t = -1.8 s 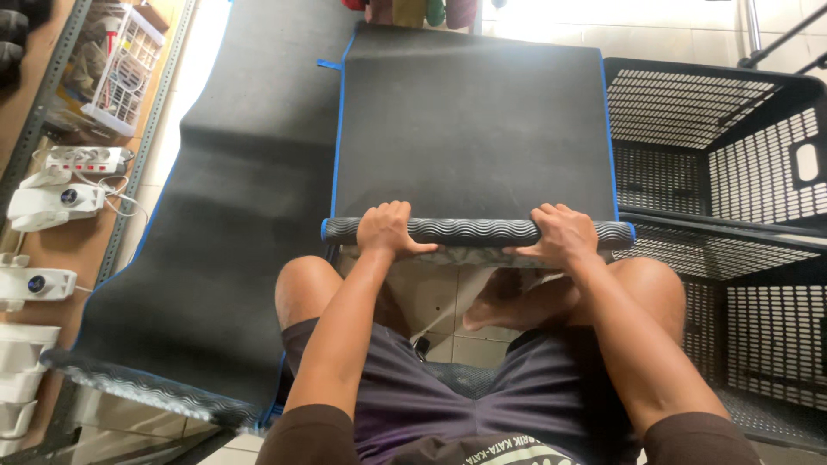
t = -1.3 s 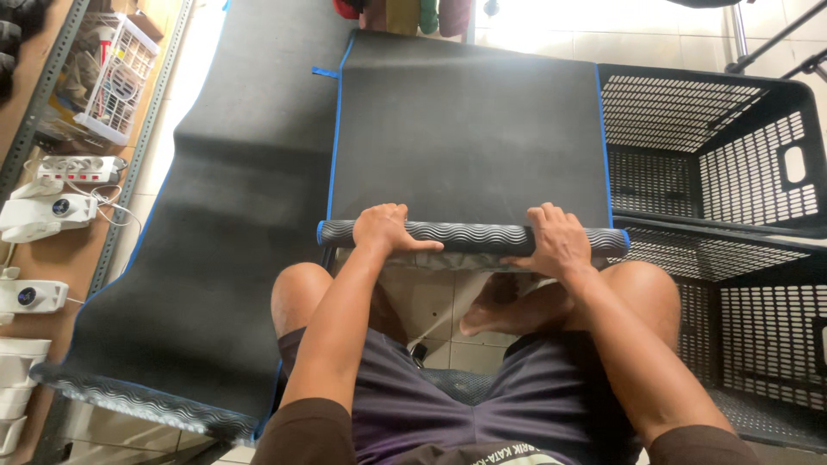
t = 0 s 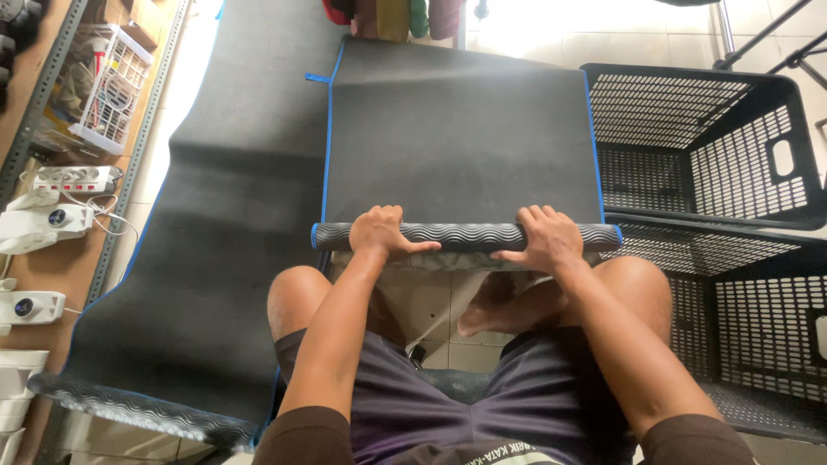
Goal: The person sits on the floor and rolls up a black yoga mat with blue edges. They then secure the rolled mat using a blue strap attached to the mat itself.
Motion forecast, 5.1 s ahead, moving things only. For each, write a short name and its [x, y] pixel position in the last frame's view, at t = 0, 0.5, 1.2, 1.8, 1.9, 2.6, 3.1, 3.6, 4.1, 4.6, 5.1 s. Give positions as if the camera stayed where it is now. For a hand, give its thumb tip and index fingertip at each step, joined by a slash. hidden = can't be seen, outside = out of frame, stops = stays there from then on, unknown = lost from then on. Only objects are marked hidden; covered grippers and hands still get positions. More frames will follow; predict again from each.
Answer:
black yoga mat with blue edges: [463, 156] [462, 157] [460, 142] [464, 154] [466, 152] [463, 135] [469, 124] [463, 109] [470, 144] [463, 161] [464, 145]
left hand: [436, 251]/[396, 229] [435, 249]/[397, 229] [437, 231]/[396, 218] [442, 248]/[398, 222] [442, 246]/[400, 219] [438, 233]/[403, 212] [444, 217]/[406, 200] [443, 202]/[408, 183] [407, 243]/[388, 196] [410, 254]/[380, 226] [417, 236]/[381, 217]
right hand: [496, 258]/[523, 223] [496, 261]/[526, 229] [492, 245]/[523, 218] [494, 252]/[525, 224] [494, 250]/[525, 222] [495, 231]/[524, 214] [488, 224]/[521, 178] [485, 209]/[518, 185] [492, 233]/[524, 213] [491, 255]/[522, 223] [489, 244]/[519, 220]

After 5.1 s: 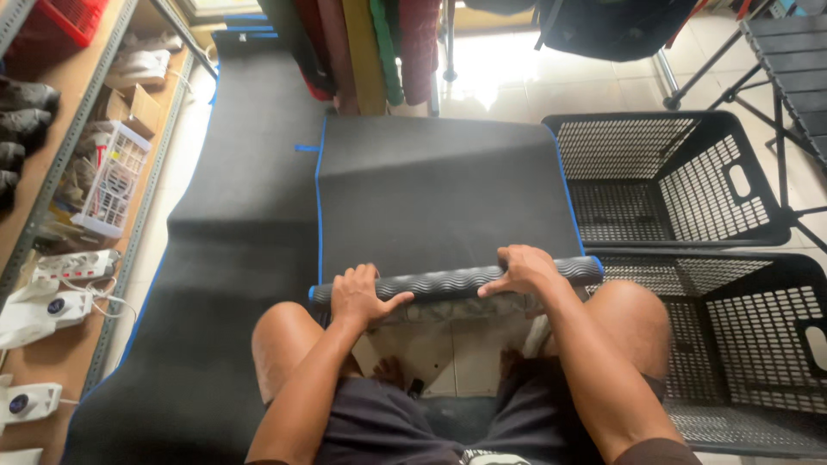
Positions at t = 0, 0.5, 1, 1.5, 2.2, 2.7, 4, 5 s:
left hand: [410, 298]/[375, 282] [411, 291]/[376, 279] [422, 302]/[380, 277] [413, 286]/[382, 271] [351, 270]/[321, 267] [420, 296]/[391, 273] [417, 293]/[383, 286] [411, 289]/[384, 272]

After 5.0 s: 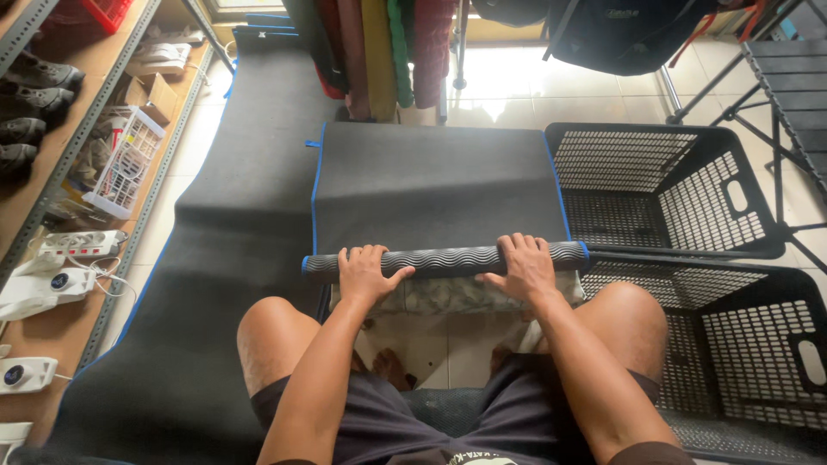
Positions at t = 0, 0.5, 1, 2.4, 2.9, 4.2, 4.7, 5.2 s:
right hand: [484, 281]/[502, 247] [480, 274]/[500, 254] [476, 272]/[497, 247] [473, 277]/[494, 261] [472, 285]/[496, 253] [476, 287]/[499, 252] [479, 279]/[499, 263] [478, 285]/[498, 256]

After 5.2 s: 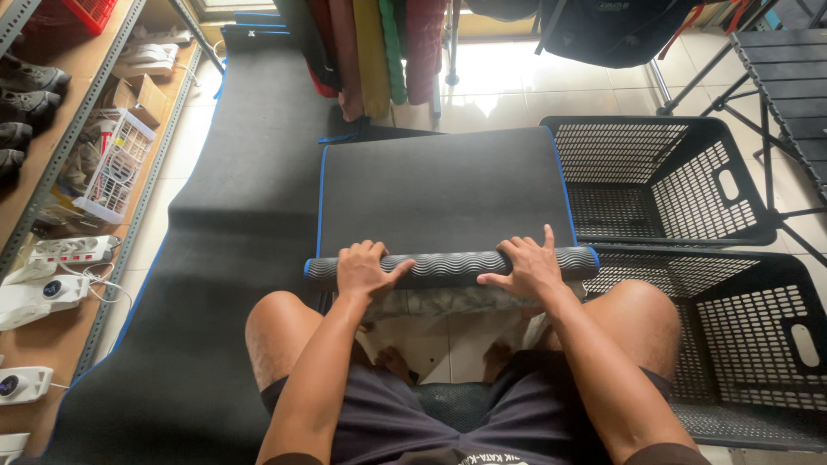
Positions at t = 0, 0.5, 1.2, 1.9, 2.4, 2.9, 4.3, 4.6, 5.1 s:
left hand: [412, 264]/[384, 259] [340, 246]/[311, 245] [343, 245]/[316, 256] [351, 243]/[335, 260] [391, 271]/[353, 250] [389, 249]/[368, 238] [413, 274]/[382, 255] [410, 265]/[380, 255] [405, 282]/[386, 247]
right hand: [480, 280]/[499, 251] [478, 253]/[504, 241] [539, 237]/[581, 242] [532, 240]/[563, 248] [497, 255]/[537, 240] [486, 272]/[502, 233] [489, 269]/[502, 249] [481, 283]/[506, 247] [483, 288]/[506, 242]

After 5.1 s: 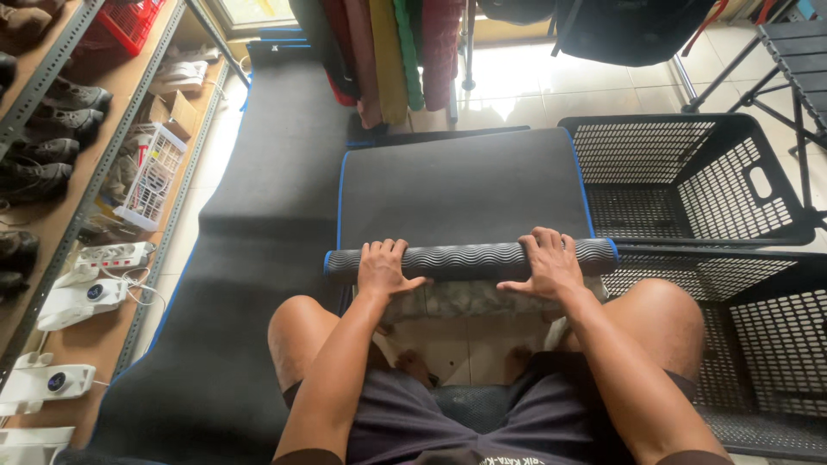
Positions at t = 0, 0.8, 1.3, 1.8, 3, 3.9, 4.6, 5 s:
left hand: [421, 283]/[403, 249] [434, 284]/[404, 264] [438, 283]/[405, 260] [427, 287]/[406, 248] [440, 289]/[409, 259] [436, 277]/[407, 243] [425, 297]/[402, 267] [426, 293]/[406, 255]
right hand: [499, 289]/[522, 244] [500, 276]/[524, 259] [496, 285]/[518, 244] [496, 279]/[517, 232] [498, 281]/[520, 252] [513, 280]/[522, 236] [503, 294]/[525, 258] [498, 289]/[519, 255]

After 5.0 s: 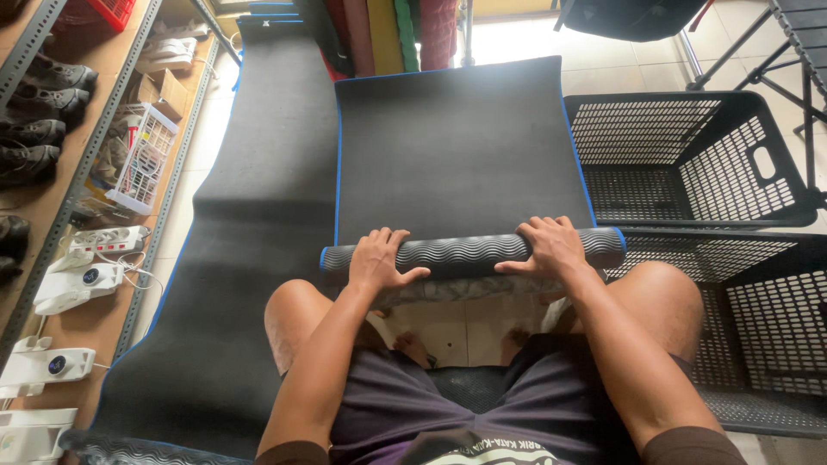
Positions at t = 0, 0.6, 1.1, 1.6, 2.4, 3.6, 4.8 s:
black yoga mat with blue edges: [463, 178] [462, 174] [459, 170] [463, 194] [460, 184] [467, 212] [465, 211]
left hand: [426, 274]/[406, 237] [427, 255]/[399, 237] [431, 264]/[401, 227] [435, 271]/[401, 250] [436, 259]/[404, 236] [436, 288]/[410, 244] [436, 270]/[408, 232]
right hand: [500, 270]/[521, 236] [495, 262]/[519, 226] [498, 268]/[516, 216] [501, 276]/[521, 240] [498, 270]/[516, 225] [506, 275]/[521, 240] [507, 275]/[516, 225]

